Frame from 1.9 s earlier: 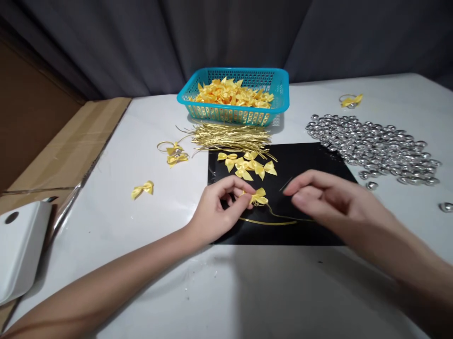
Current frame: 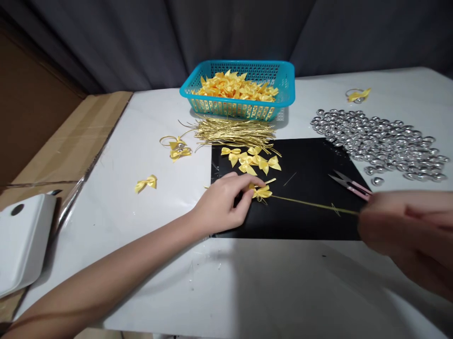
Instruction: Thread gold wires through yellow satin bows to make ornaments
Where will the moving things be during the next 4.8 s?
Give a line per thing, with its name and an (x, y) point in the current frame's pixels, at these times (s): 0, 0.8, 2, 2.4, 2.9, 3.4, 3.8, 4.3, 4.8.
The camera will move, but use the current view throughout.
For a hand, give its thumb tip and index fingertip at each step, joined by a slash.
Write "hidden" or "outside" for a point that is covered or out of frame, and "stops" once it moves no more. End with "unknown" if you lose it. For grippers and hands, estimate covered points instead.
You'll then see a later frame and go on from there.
yellow satin bow: (260, 192) (273, 208) (254, 206) (245, 191) (246, 186) (245, 172) (260, 192) (262, 193) (251, 179)
gold wire: (260, 188) hidden (256, 209) (253, 207) (251, 206) (249, 203) (255, 205) (252, 207) (250, 205)
needle with yellow thread: hidden (276, 201) (302, 182) (301, 189) (290, 195) (270, 195) (290, 198) (303, 196) (288, 207)
left hand: (252, 191)/(263, 190) (272, 195)/(268, 213) (257, 200)/(246, 211) (245, 183)/(238, 194) (243, 181)/(239, 193) (238, 167)/(239, 175) (252, 191)/(260, 189) (247, 205)/(260, 204) (241, 188)/(249, 189)

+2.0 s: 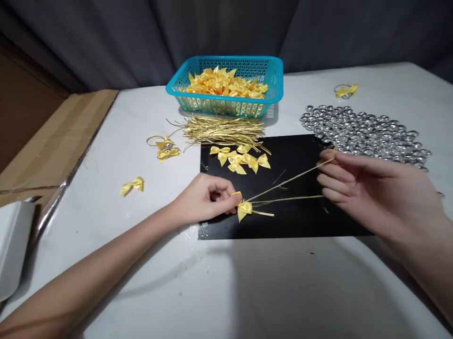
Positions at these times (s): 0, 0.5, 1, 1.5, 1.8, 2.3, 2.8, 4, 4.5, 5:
yellow satin bow: (243, 206) (233, 191) (234, 186) (232, 171) (245, 193) (250, 192) (238, 179) (231, 169) (238, 182) (251, 209)
gold wire: (244, 209) (241, 207) (239, 206) (236, 204) (240, 206) (240, 207) (237, 206) (234, 205) (236, 204) (241, 207)
needle with yellow thread: (290, 180) (289, 187) (277, 194) (258, 194) (274, 198) (289, 195) (275, 206) hidden hidden hidden
left hand: (245, 199)/(235, 211) (233, 182)/(226, 195) (231, 181)/(227, 193) (224, 167)/(226, 175) (237, 192)/(245, 190) (235, 205)/(248, 204) (229, 188)/(235, 189) (223, 179)/(224, 184) (229, 187)/(228, 193) (243, 206)/(243, 210)
right hand: (331, 159)/(334, 163) (335, 154)/(327, 155) (305, 207)/(325, 228) (275, 206)/(263, 204) (270, 196)/(260, 183) (312, 183)/(324, 203) (364, 139)/(361, 156) unknown

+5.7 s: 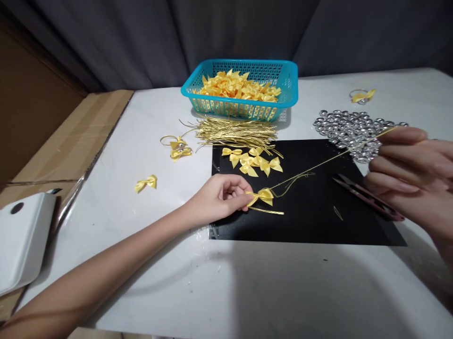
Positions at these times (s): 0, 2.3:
gold wire: (251, 207) (245, 194)
needle with yellow thread: (322, 164) (276, 231)
left hand: (256, 198)/(250, 202) (247, 197)/(244, 205)
right hand: (390, 149)/(391, 157) (325, 271)/(309, 293)

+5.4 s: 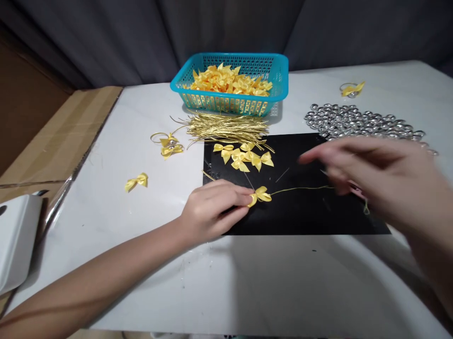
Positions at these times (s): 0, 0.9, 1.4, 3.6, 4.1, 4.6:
yellow satin bow: (258, 196) (262, 203) (262, 197) (261, 202) (255, 215) (253, 212)
needle with yellow thread: (297, 188) (261, 185) (261, 178) hidden hidden (308, 160)
left hand: (251, 206)/(255, 211) (248, 209)/(254, 216) (246, 204)/(256, 209) (252, 212)/(262, 213) (249, 209)/(263, 216) (249, 206)/(258, 207)
right hand: (323, 153)/(306, 157) (254, 190)/(260, 193) (252, 178)/(259, 182) unknown

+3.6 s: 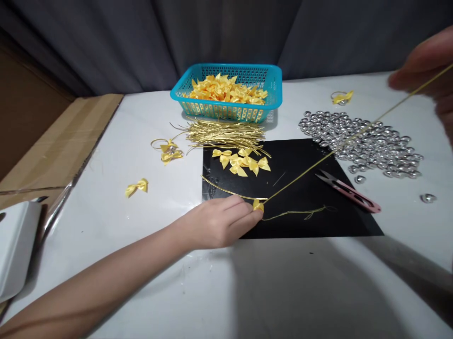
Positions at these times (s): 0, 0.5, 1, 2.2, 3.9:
yellow satin bow: (258, 206) (253, 219) (250, 216) (243, 204) (246, 192)
needle with yellow thread: hidden hidden (301, 166) (257, 184) (249, 231)
left hand: (250, 216)/(259, 217) (247, 213)/(260, 219) (247, 210)/(255, 211) (246, 208)/(236, 206) (236, 200)/(242, 216)

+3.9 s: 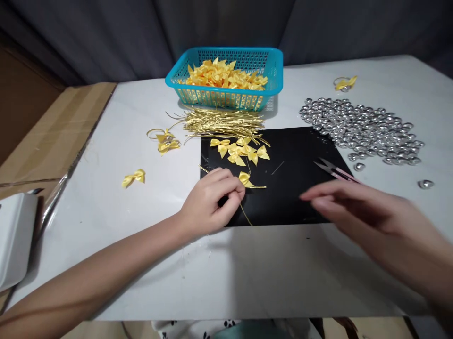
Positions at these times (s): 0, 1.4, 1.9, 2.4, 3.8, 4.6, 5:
yellow satin bow: (245, 180) (219, 166) (220, 167) hidden (239, 192) (242, 183) (243, 185)
gold wire: (233, 183) (234, 183) (233, 184) (232, 185) (224, 183) (231, 183) (230, 183)
needle with yellow thread: (248, 218) hidden hidden (268, 222) (227, 222) (247, 142) (263, 140)
left hand: (235, 188)/(241, 203) (213, 164)/(216, 175) (215, 165)/(218, 176) (221, 171)/(225, 183) (243, 206)/(236, 200) (235, 193)/(239, 198) (229, 190)/(239, 194)

